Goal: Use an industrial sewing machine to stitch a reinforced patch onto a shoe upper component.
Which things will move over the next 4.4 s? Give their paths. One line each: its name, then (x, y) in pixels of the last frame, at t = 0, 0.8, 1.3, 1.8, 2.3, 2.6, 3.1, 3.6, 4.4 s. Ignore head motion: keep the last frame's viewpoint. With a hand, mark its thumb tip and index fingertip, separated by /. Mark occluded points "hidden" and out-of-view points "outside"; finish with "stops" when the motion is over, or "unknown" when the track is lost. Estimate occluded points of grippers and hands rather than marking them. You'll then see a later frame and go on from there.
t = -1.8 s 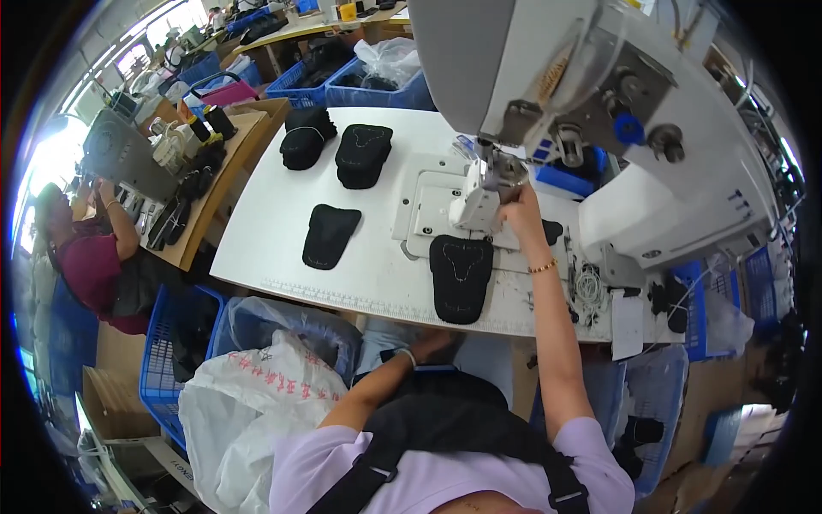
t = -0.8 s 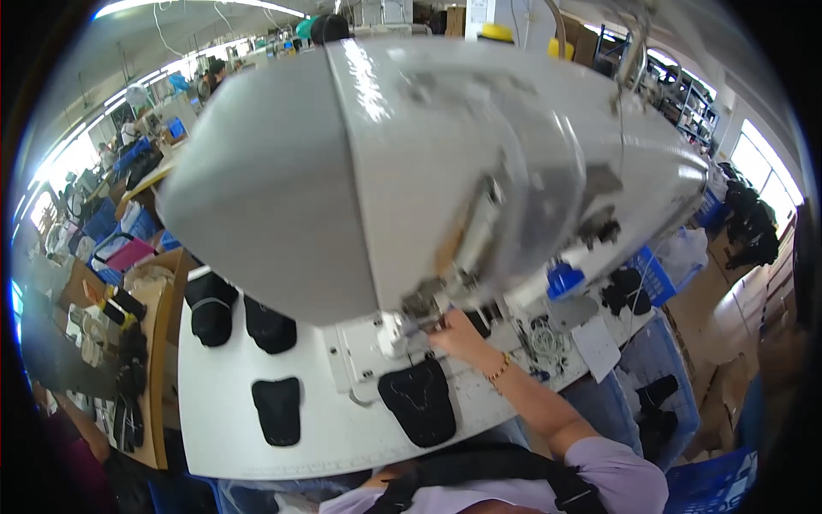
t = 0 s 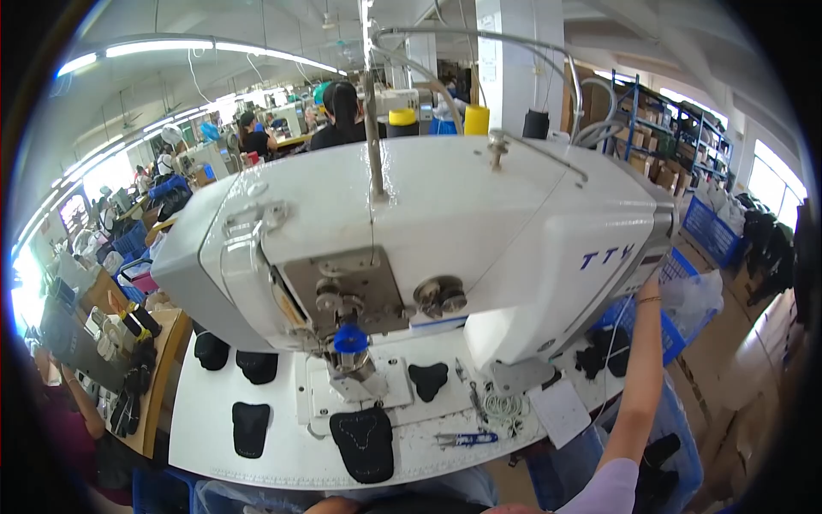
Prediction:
left hand: (356, 511)/(356, 511) (330, 485)/(334, 493) (311, 461)/(314, 469) (344, 438)/(325, 412) (313, 435)/(303, 416) (257, 436)/(242, 420) (349, 435)/(340, 412) (353, 431)/(342, 421) (363, 428)/(364, 418)
right hand: (639, 224)/(629, 216) (638, 211)/(630, 198) (680, 256)/(673, 250) (396, 440)/(399, 428) (385, 441)/(394, 433) (416, 430)/(420, 421) (420, 387)/(427, 373) (428, 375)/(435, 376) (435, 376)/(438, 374)

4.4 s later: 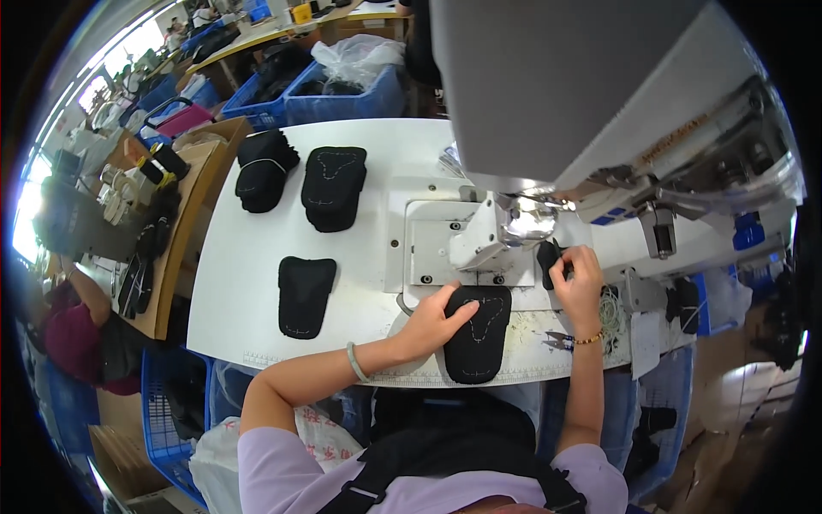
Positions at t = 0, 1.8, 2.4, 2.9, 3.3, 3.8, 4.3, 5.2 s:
black mesh shoe tongue piece: (478, 329) (478, 305) (482, 328) (489, 328) (503, 296) (497, 288) (503, 287) (502, 278)
black T-shaped reinforcement patch: (550, 260) (480, 309) (478, 330) (492, 326) (511, 296) (506, 281) (509, 274) (509, 263)
left hand: (475, 306)/(469, 292) (468, 297)/(471, 282) (467, 317)/(468, 301) (479, 309)/(480, 291) (496, 282)/(494, 269) (491, 272)/(493, 267) (496, 265)/(497, 260) (500, 252)/(493, 257)
right hand: (561, 262)/(567, 261) (528, 473)/(521, 468) (503, 416)/(510, 408) (494, 418)/(496, 404) (525, 288)/(533, 282) (519, 273)/(535, 265) (521, 269)/(538, 264) (534, 259)/(547, 241)

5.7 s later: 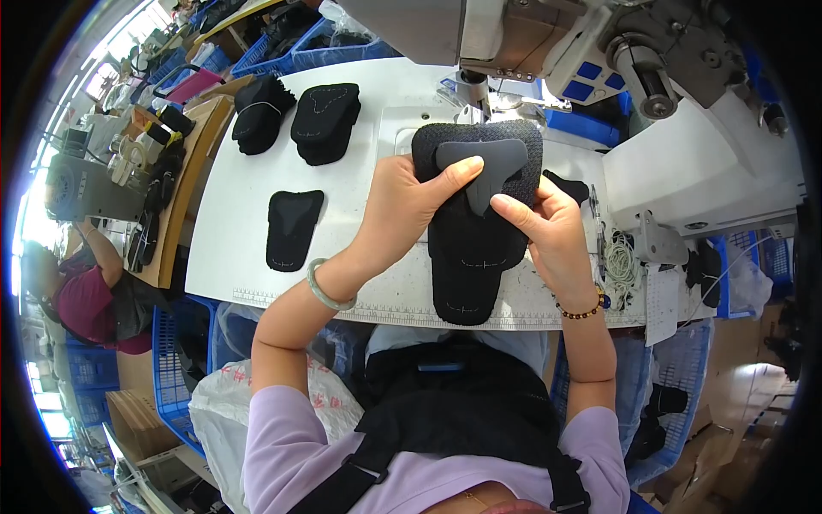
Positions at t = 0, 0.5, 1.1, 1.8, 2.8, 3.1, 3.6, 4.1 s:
black mesh shoe tongue piece: (478, 191) (473, 192) (471, 164) (479, 157) stops
black T-shaped reinforcement patch: (483, 170) (476, 164) (461, 135) (476, 132) stops
left hand: (472, 162)/(473, 179) (466, 158)/(468, 169) (448, 116)/(458, 115) (463, 113)/(472, 109) (459, 121)/(472, 115) stops
right hand: (500, 200)/(492, 178) (523, 190)/(535, 170) (492, 183)/(477, 145) (495, 182)/(496, 145) (496, 186)/(495, 147) (500, 186)/(493, 146) (508, 182)/(501, 147) (510, 188)/(494, 148)

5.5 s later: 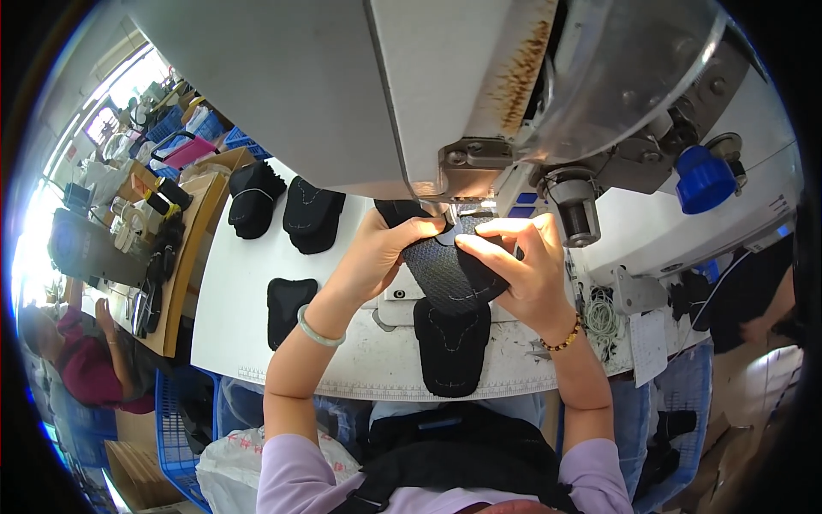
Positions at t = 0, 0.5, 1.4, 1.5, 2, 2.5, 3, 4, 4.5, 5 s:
black T-shaped reinforcement patch: (444, 231) (438, 226) (434, 225) (435, 225) (432, 224) (414, 217) (409, 224) (406, 231) (419, 230) (420, 239)
left hand: (433, 221)/(444, 211) (431, 209)/(440, 203) (429, 208)/(436, 196) (427, 209)/(436, 199) (422, 210)/(433, 207) (422, 218)/(433, 213) (429, 223)/(438, 225) (431, 225)/(438, 228) (414, 204)/(426, 209) (419, 215)/(424, 209)
right hand: (474, 273)/(465, 244) (486, 264)/(458, 235) (483, 265)/(466, 248) (480, 274)/(465, 249) (493, 264)/(480, 243) (512, 259)/(493, 237) (521, 247)/(503, 227) (517, 244)/(512, 229) (510, 241)/(514, 226) (522, 235)/(526, 225)

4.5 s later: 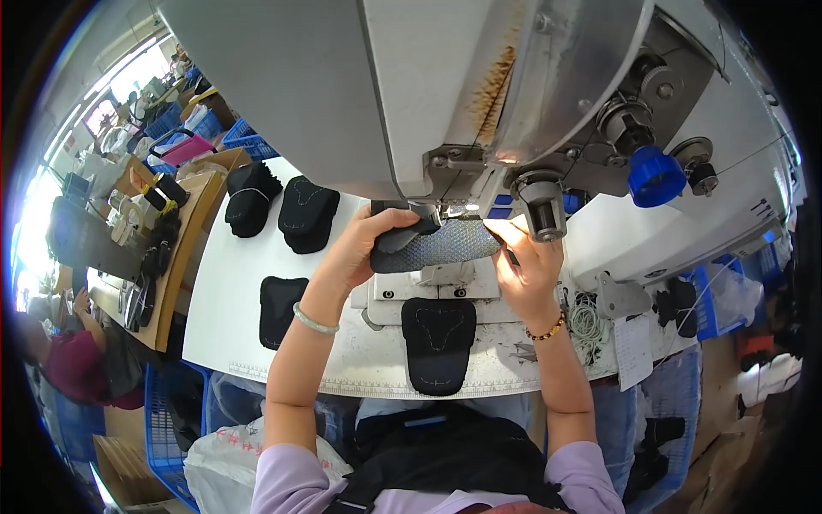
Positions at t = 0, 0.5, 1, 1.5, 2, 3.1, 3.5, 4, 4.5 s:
black mesh shoe tongue piece: (434, 242) (434, 244) (431, 247) (433, 249) (436, 247) (433, 251) (446, 249) stops
black T-shaped reinforcement patch: (408, 233) (410, 241) (411, 248) (415, 251) (418, 250) (433, 253) (448, 254) stops
left hand: (405, 207)/(416, 213) (409, 218)/(415, 212) (406, 224)/(413, 219) (416, 237)/(422, 232) (424, 240)/(426, 237) (366, 277)/(365, 249) (419, 277)/(434, 238) stops
right hand: (496, 245)/(500, 230) (508, 240)/(511, 230) (511, 238)/(512, 230) (504, 251)/(512, 238) (501, 250)/(508, 239) (470, 260)/(468, 280) (466, 260)/(476, 283) stops

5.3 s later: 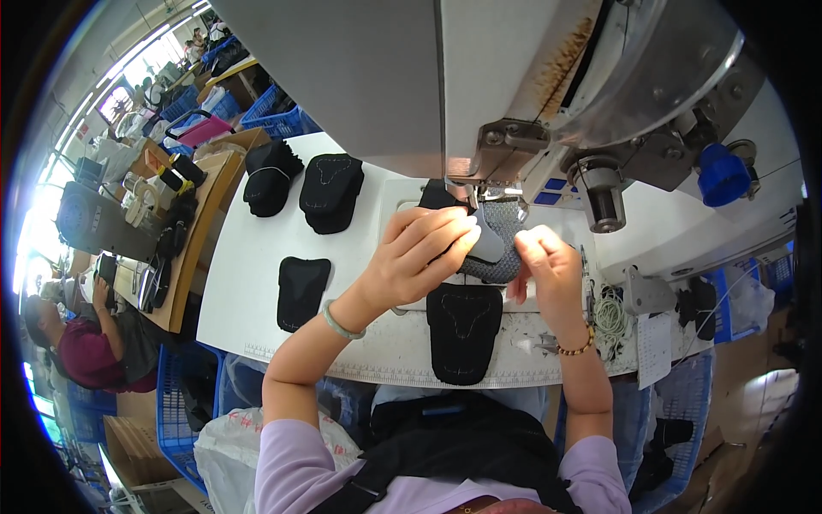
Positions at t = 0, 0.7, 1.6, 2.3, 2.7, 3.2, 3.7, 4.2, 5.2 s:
black mesh shoe tongue piece: (485, 234) (490, 238) (480, 236) (464, 231) (460, 224) (461, 221) (466, 220) (469, 223) (472, 209)
black T-shaped reinforcement patch: (485, 240) (488, 239) (478, 232) (466, 222) (460, 214) (458, 212) (460, 210) (466, 215) hidden
left hand: (455, 248)/(472, 234) (458, 255)/(471, 240) (444, 242)/(467, 225) (439, 225)/(456, 212) (435, 216)/(451, 199) (433, 215)/(448, 202) (427, 212)/(449, 202) (431, 229)/(452, 214) (452, 243)/(455, 235)
right hand: (504, 250)/(507, 267) (512, 260)/(512, 249) (506, 255)/(497, 242) (488, 254)/(479, 236) (493, 247)/(481, 230) (497, 249)/(484, 230) (494, 244)/(487, 221) (492, 258)/(478, 237) (493, 253)/(489, 227)

